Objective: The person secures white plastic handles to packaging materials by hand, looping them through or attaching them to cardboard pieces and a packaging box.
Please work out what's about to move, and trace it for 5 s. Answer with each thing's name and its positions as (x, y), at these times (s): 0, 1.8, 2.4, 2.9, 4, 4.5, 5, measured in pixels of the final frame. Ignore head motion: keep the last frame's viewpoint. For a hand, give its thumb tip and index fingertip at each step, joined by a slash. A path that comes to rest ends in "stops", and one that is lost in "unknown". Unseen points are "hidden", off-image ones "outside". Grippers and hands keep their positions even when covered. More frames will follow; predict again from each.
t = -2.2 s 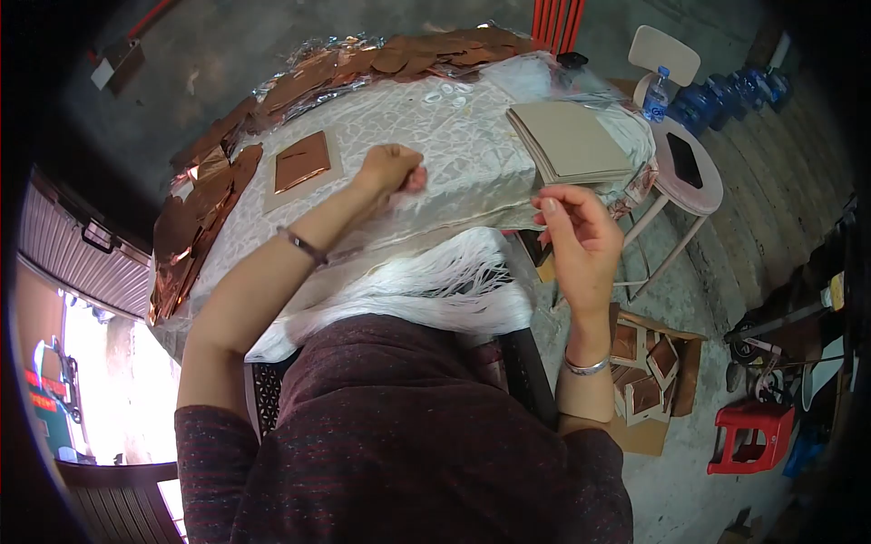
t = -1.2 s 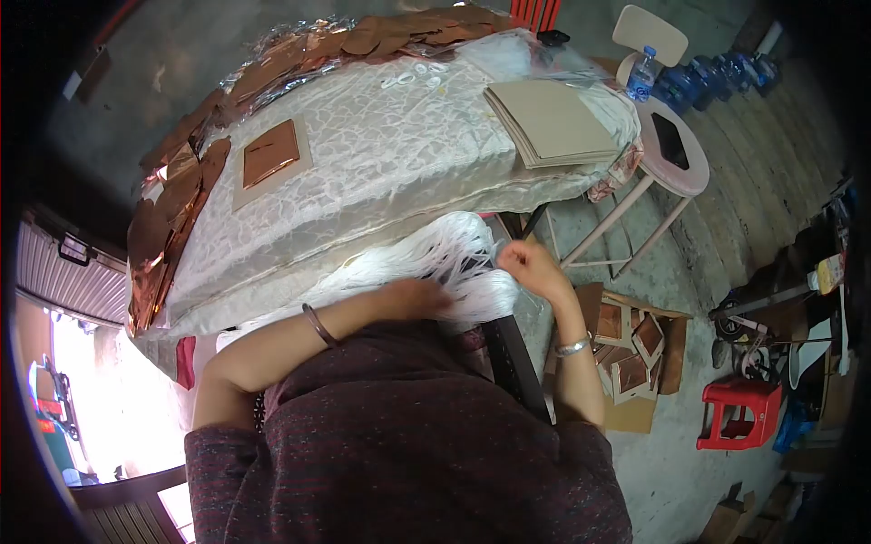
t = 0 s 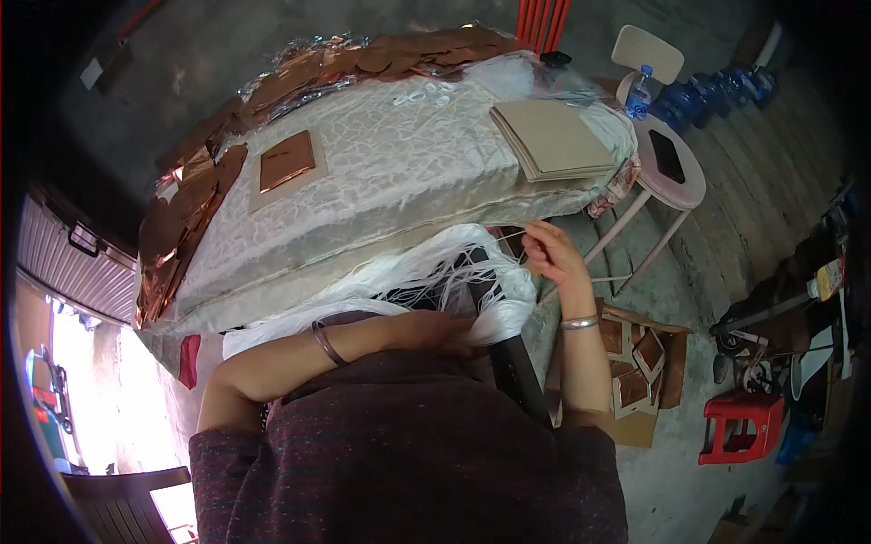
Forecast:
white string handle loop: (510, 237) (642, 232) (621, 131) (350, 158) (390, 234) (447, 203) (476, 191)
left hand: (464, 353)/(470, 327) (614, 168)/(606, 167) (504, 197)/(501, 208) (276, 26)/(403, 54) (350, 223)/(369, 237) (438, 235)/(442, 243) (471, 221)/(473, 233)
right hand: (529, 225)/(528, 232) (765, 338)/(766, 333) (741, 70)/(714, 61) (309, 53)/(305, 40) (426, 219)/(416, 222) (449, 210)/(431, 212) (482, 185)/(462, 182)

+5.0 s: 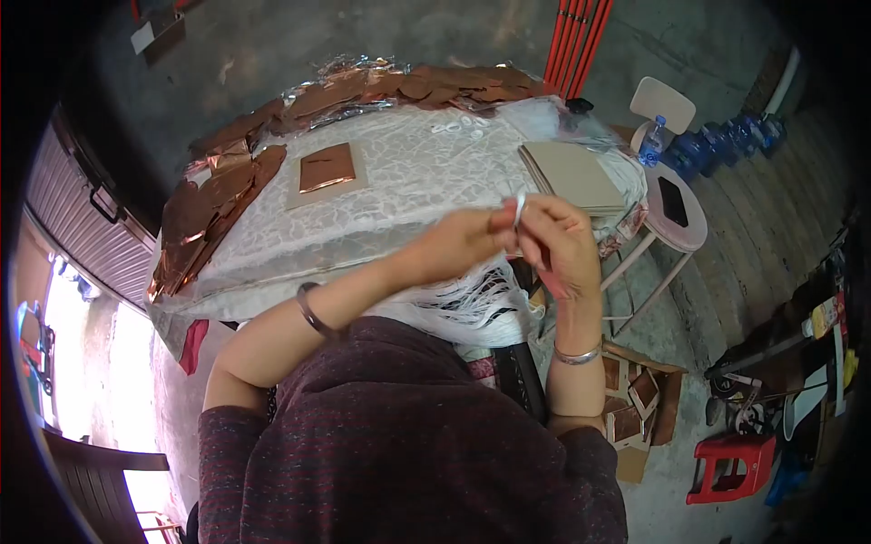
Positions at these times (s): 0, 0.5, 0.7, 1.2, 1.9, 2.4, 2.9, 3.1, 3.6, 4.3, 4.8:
white string handle loop: (519, 211) (513, 221) (505, 226) (512, 203) (496, 225) (497, 218) (493, 220) (487, 213) stops
left hand: (512, 235)/(510, 248) (512, 207)/(514, 218) (514, 212)/(512, 224) (504, 222)/(503, 236) (494, 227)/(501, 220) (487, 216)/(485, 223) (483, 216)/(489, 228) (486, 218)/(490, 218) (494, 224)/(500, 216) (486, 236)/(489, 233) (485, 220)/(487, 208)
right hand: (526, 206)/(509, 202) (522, 216)/(509, 210) (515, 224)/(503, 220) (513, 214)/(501, 204) (497, 238)/(488, 229) (504, 225)/(504, 216) (500, 226)/(501, 220) (493, 226)/(490, 225) (494, 223)/(484, 218) (497, 224)/(493, 214) (496, 224)/(491, 228)

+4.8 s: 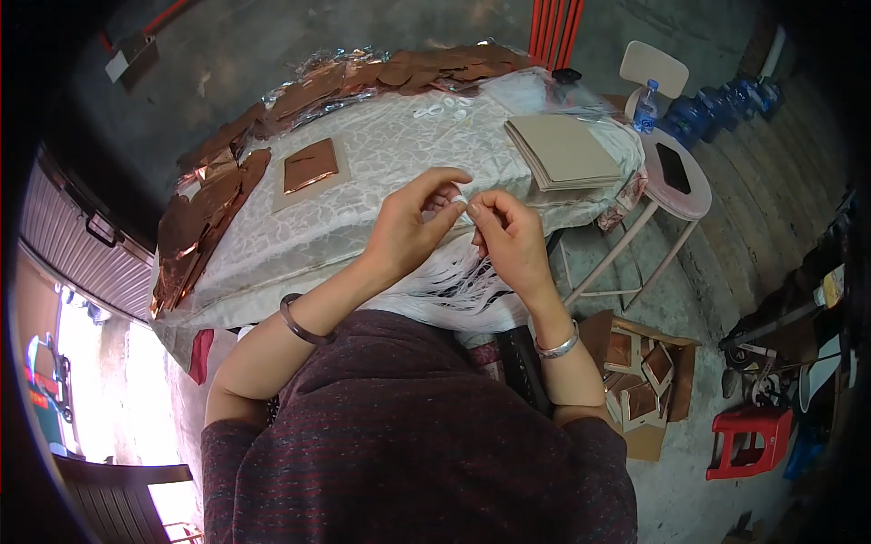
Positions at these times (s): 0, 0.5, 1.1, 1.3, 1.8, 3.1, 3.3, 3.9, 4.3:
white string handle loop: (461, 200) (463, 219) (450, 169) (441, 125) (475, 112) hidden hidden hidden hidden
white string handle loop: hidden hidden hidden hidden hidden (618, 274) (622, 249) (645, 150) (576, 187)
left hand: (461, 202)/(462, 189) (460, 192)/(471, 211) (447, 159)/(453, 162) (439, 113)/(442, 112) (491, 122)/(482, 97) (586, 218)/(580, 225) (606, 184)/(599, 189) (571, 154)/(565, 158) (364, 236)/(376, 214)
right hand: (474, 206)/(470, 210) (474, 209)/(477, 202) (546, 203)/(543, 204) (508, 252)/(509, 249) (507, 259)/(508, 257) (735, 413)/(737, 415) (734, 423)/(736, 425) (698, 153)/(680, 158) (619, 94)/(589, 104)

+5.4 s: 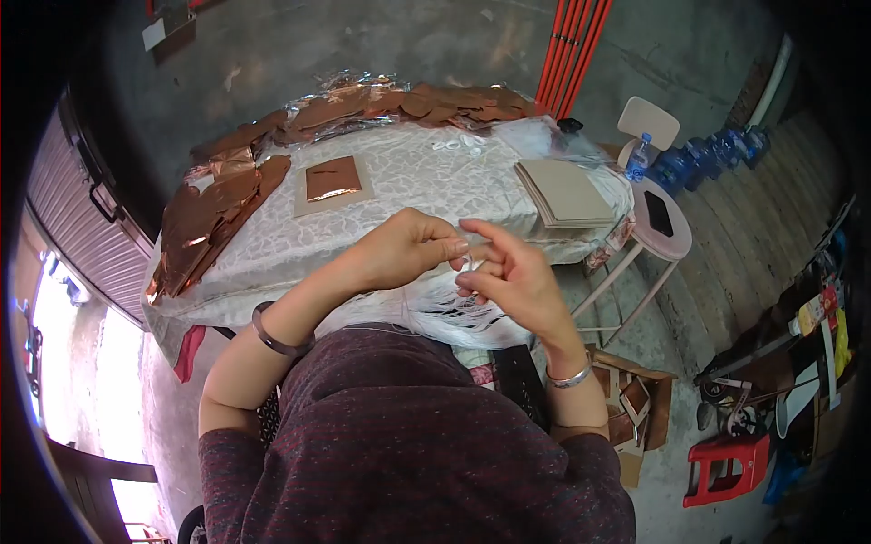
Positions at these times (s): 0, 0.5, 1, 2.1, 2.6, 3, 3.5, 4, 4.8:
white string handle loop: (468, 258) (470, 254) (496, 236) (501, 242) (513, 215) (506, 221) (512, 218) (506, 217) (498, 224)
left hand: (465, 250)/(457, 266) (459, 260)/(455, 251) (480, 266)/(478, 266) (501, 235)/(501, 236) (502, 228)/(507, 238) (501, 225)/(505, 219) (502, 218)/(507, 219) (498, 219)/(498, 228) (489, 223)/(495, 217)
right hand: (470, 272)/(465, 231) (490, 257)/(484, 251) (506, 227)/(492, 226) (516, 236)/(501, 233) (522, 228)/(509, 210) (505, 234)/(496, 217) (522, 227)/(508, 223) (510, 225)/(508, 218) (506, 228)/(509, 222)

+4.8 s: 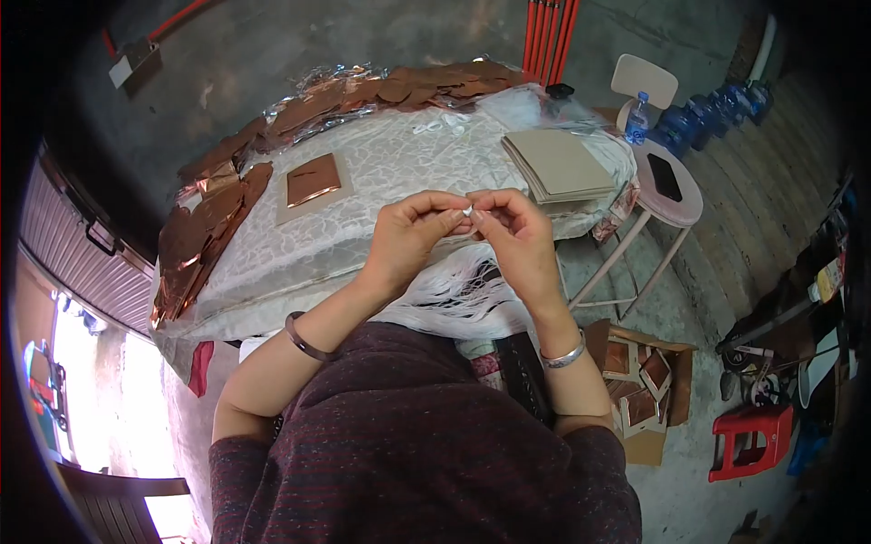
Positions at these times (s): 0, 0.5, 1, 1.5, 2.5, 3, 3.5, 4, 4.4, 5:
large skein of white string: (442, 299) (442, 299) (442, 299) (442, 299) (448, 291) (468, 301) (472, 308) (444, 300) stops
white string handle loop: (468, 211) (471, 217) (459, 140) hidden hidden hidden hidden hidden hidden hidden
white string handle loop: hidden hidden hidden hidden (505, 312) (520, 302) (556, 286) (634, 290) (651, 313) (705, 258)
left hand: (457, 211)/(465, 203) (474, 196)/(474, 223) (463, 131)/(463, 132) (482, 121)/(472, 95) (483, 313)/(481, 295) (510, 261)/(509, 246) (508, 269)/(516, 251) (566, 302)/(578, 277) (596, 289)/(592, 290) (711, 225)/(709, 219)
right hand: (477, 214)/(480, 207) (483, 219)/(484, 213) (519, 236)/(517, 230) (504, 297)/(511, 281) (526, 321)/(536, 320) (538, 311)/(540, 308) (590, 275)/(590, 275) (708, 283)/(706, 280) (750, 359)/(749, 357) (757, 345)/(756, 332)

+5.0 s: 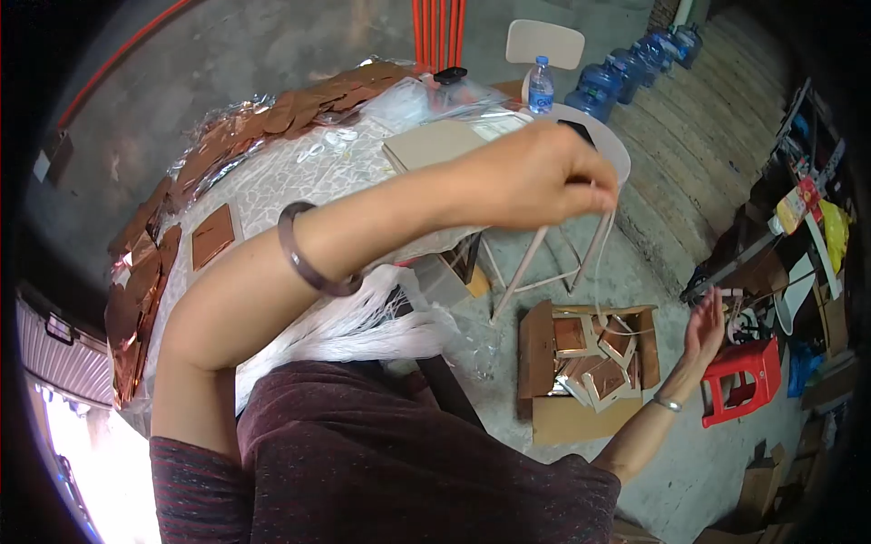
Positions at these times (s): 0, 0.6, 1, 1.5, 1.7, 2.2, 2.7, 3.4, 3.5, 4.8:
white string handle loop: (603, 252) (514, 188) (407, 357) (322, 280) (339, 282) (339, 268) (317, 266) (349, 256) (342, 269) (348, 257)
left hand: (604, 207)/(604, 197) (364, 230)/(378, 230) (280, 323)/(294, 268) (310, 289)/(344, 292) (310, 308)/(331, 316) (302, 305)/(308, 297) (277, 235)/(289, 239) (335, 283)/(345, 278) (322, 274)/(331, 270) (333, 261)/(338, 262)
right hand: (716, 306)/(714, 291) (641, 163)/(611, 172) (433, 269)/(422, 284) (329, 284)/(322, 262) (380, 246)/(367, 233) (371, 233)/(363, 217) (345, 304)/(337, 304) (355, 249)/(340, 254) (352, 263)/(344, 266) (347, 270)/(344, 257)

